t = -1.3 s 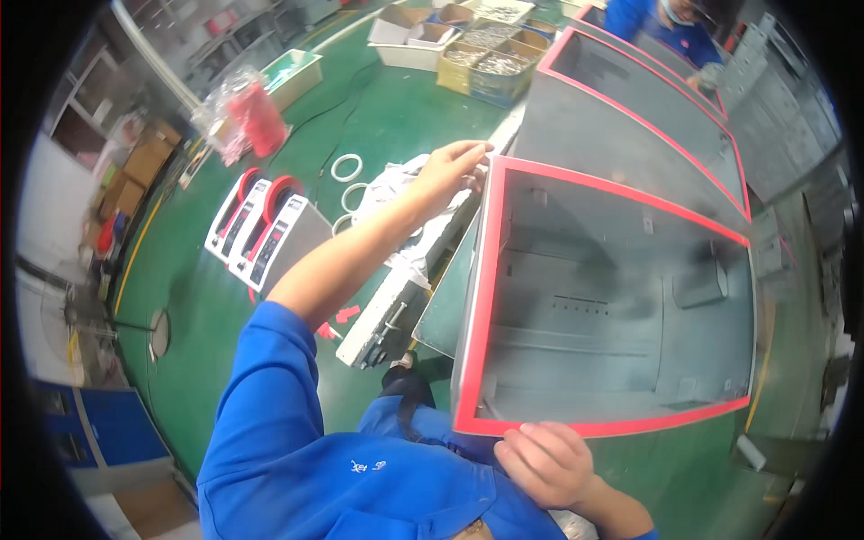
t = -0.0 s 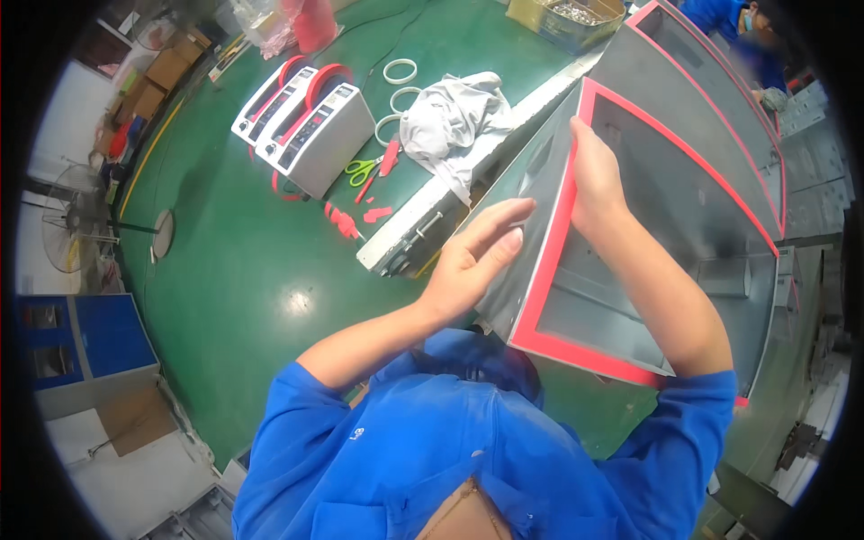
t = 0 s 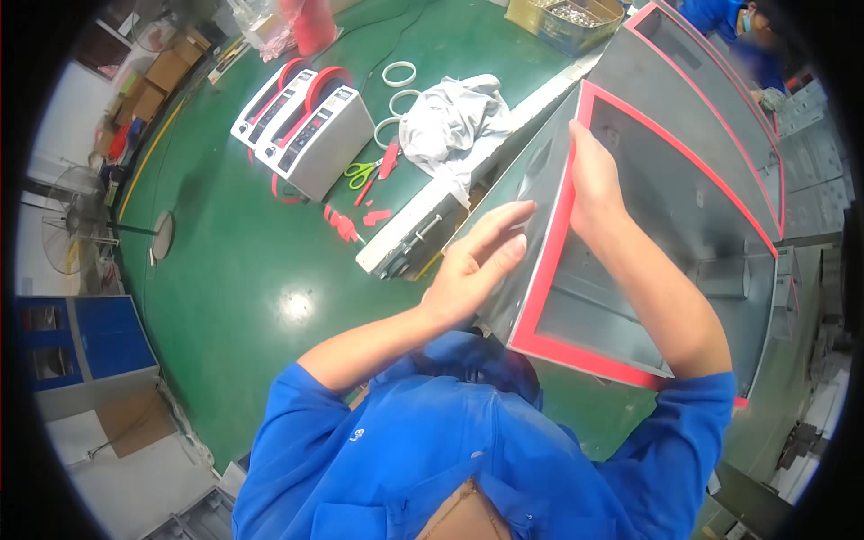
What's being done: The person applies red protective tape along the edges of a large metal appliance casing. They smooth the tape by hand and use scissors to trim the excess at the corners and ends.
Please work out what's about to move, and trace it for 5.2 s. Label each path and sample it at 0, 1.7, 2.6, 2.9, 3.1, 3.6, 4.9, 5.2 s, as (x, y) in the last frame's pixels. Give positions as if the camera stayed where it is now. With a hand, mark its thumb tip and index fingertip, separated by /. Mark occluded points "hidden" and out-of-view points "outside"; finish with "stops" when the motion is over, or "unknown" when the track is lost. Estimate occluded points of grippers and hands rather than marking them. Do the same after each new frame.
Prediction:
red tape strip: (553, 236) (553, 236) (560, 205) (560, 201) (561, 200) (564, 199) (579, 188) (571, 223)
left hand: (520, 243)/(528, 207) (573, 190)/(560, 142) (589, 107)/(578, 83) (587, 110)/(585, 87) (585, 109)/(589, 85) (581, 100)/(588, 89) (546, 300)/(572, 263) (578, 198)/(596, 167)
right hand: (574, 122)/(550, 130) (593, 127)/(564, 129) (600, 116)/(588, 107) (585, 128)/(592, 104) (583, 132)/(593, 105) (586, 137)/(596, 101) (589, 117)/(591, 98) (594, 110)/(594, 90)

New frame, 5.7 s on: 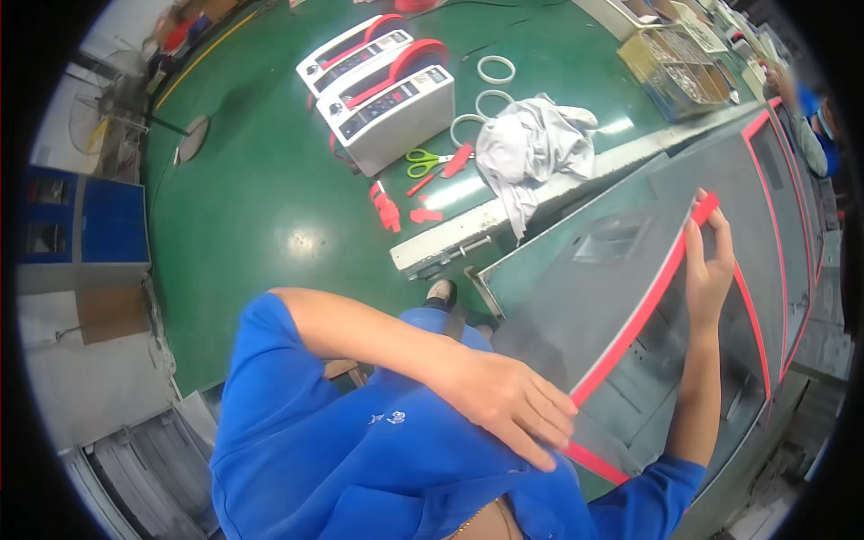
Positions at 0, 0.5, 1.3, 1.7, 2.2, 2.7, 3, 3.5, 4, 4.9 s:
green-handled scissors: (427, 161) (443, 158) (560, 153) (734, 209) (730, 233) (735, 222) (769, 240) (720, 260) (723, 269) (719, 270)
left hand: (517, 450)/(543, 455) (434, 163)/(441, 150) (542, 122)/(531, 129) (724, 182)/(717, 185) (725, 202)/(725, 197) (701, 209)/(703, 200) (701, 207)/(701, 206) (706, 214)/(703, 208) (709, 217)/(702, 212) (704, 224)/(699, 223)
right hand: (694, 224)/(699, 203) (693, 230)/(699, 209) (697, 230)/(707, 201) (739, 238)/(707, 211) (709, 251)/(699, 229) (712, 248)/(703, 232) (741, 257)/(737, 240) (707, 286)/(701, 248) (696, 302)/(697, 258) (685, 310)/(694, 256)

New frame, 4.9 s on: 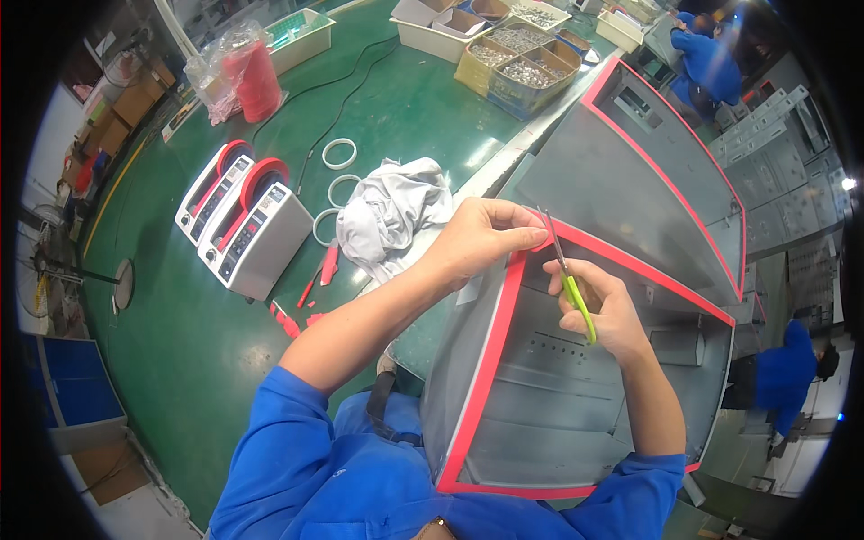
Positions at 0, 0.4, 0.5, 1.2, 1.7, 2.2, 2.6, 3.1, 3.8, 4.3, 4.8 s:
green-handled scissors: (568, 278) (566, 279) (567, 278) (568, 278) (570, 277) (569, 276) (592, 254) (595, 244) (573, 189) (570, 190) (617, 189)
left hand: (542, 235)/(541, 233) (543, 238)/(539, 234) (542, 237)/(540, 234) (543, 238)/(541, 235) (543, 238)/(541, 235) (542, 238)/(540, 235) (543, 228)/(540, 223) (524, 213)/(519, 213) (517, 212)/(513, 206) (525, 192)/(522, 195) (514, 181)/(516, 185)
right hand: (555, 327)/(550, 266) (554, 323)/(548, 268) (553, 321)/(549, 269) (552, 310)/(551, 267) (553, 307)/(552, 267) (553, 303)/(554, 265) (575, 271)/(577, 242) (583, 256)/(596, 225) (589, 205)/(605, 184) (585, 206)/(601, 189) (602, 198)/(618, 177)

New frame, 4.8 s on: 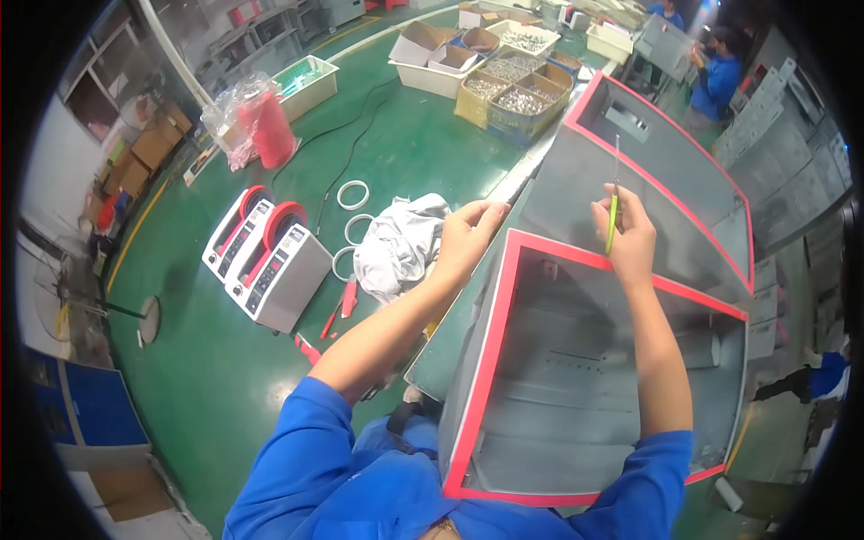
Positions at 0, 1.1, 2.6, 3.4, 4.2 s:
green-handled scissors: (614, 202) (327, 302) stops
red tape strip: hidden hidden hidden (253, 314) (356, 474)
left hand: (502, 208)/(507, 211) (360, 272)/(351, 253) (469, 456)/(476, 409) (257, 322)/(247, 312) (348, 471)/(353, 470)
right hand: (588, 212)/(602, 190) (551, 265)/(528, 228) (494, 463)/(490, 427) (550, 174)/(560, 152) (377, 502)/(380, 477)

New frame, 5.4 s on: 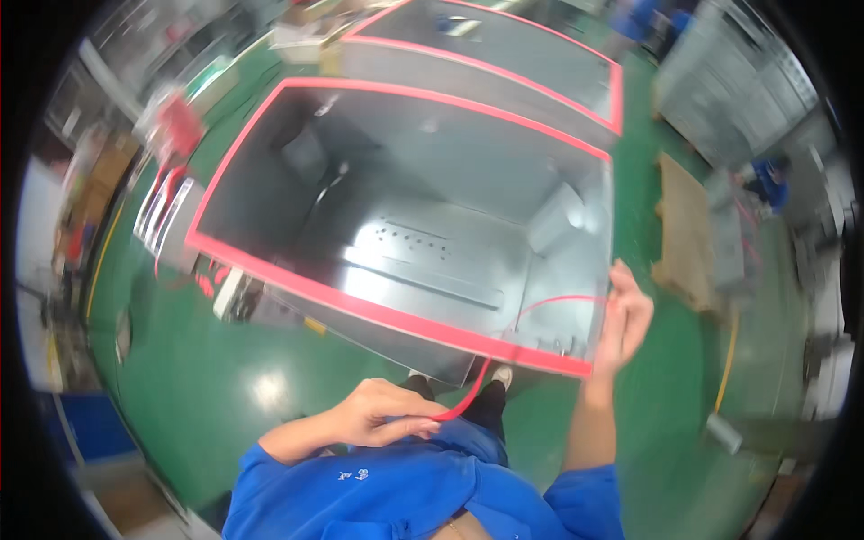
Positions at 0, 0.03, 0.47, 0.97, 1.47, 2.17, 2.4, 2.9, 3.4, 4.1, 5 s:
red tape strip: (505, 337) (498, 335) (485, 325) (542, 246) (593, 215) (590, 230) (590, 236) (590, 239) (588, 243) (587, 244) (555, 272)
left hand: (430, 429)/(447, 414) (433, 427)/(449, 412) (469, 454)/(476, 445) (531, 386)/(537, 366) (528, 357)/(524, 351) (552, 388)/(547, 391) (557, 387)/(554, 394) (563, 387)/(559, 398) (560, 391)/(554, 402) (553, 396)/(550, 405) (553, 394)/(551, 406)
right hand: (615, 305)/(616, 304) (614, 306)/(614, 305) (597, 335)/(604, 324) (622, 263)/(637, 249) (625, 130)/(620, 116) (596, 136)/(593, 135) (593, 141)/(593, 141) (591, 150)/(590, 148) (591, 155)/(588, 152) (592, 157)/(591, 154) (588, 148)/(578, 145)

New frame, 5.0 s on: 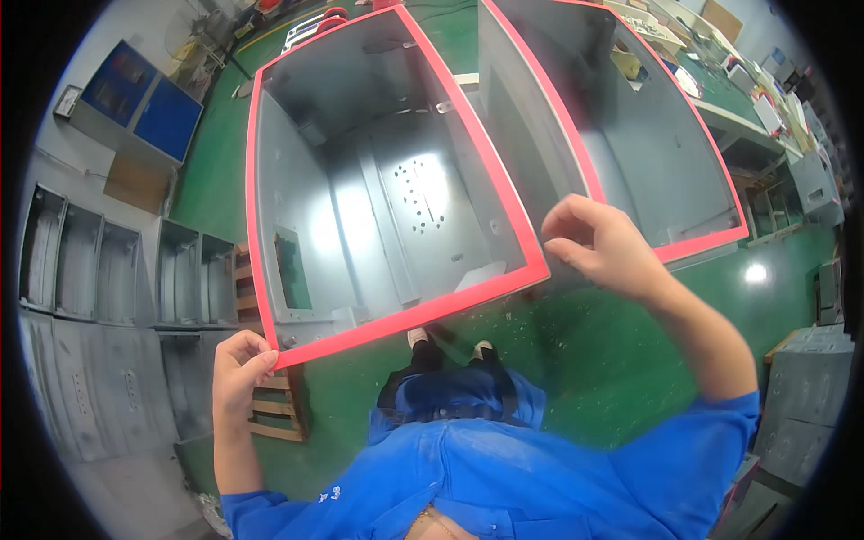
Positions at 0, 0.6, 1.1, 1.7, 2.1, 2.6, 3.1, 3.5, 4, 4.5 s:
red tape strip: (416, 316) (411, 316) (383, 325) (379, 326) (377, 327) (377, 326) (434, 309) (395, 326) stops
left hand: (274, 352)/(267, 356) (277, 348)/(271, 350) (285, 342)/(287, 345) (290, 348)/(288, 348) (290, 350)/(288, 350) (290, 351)/(289, 353) (276, 350)/(266, 342) (300, 377)/(305, 354) (286, 380)/(296, 364) (364, 311)/(408, 310)
right hand: (554, 248)/(551, 237) (555, 259)/(550, 252) (565, 251)/(562, 244) (566, 246)/(566, 240) (568, 245)/(567, 239) (569, 246)/(570, 240) (578, 247)/(571, 240) (566, 252)/(560, 253) (585, 258)/(579, 263) (531, 330)/(537, 300)

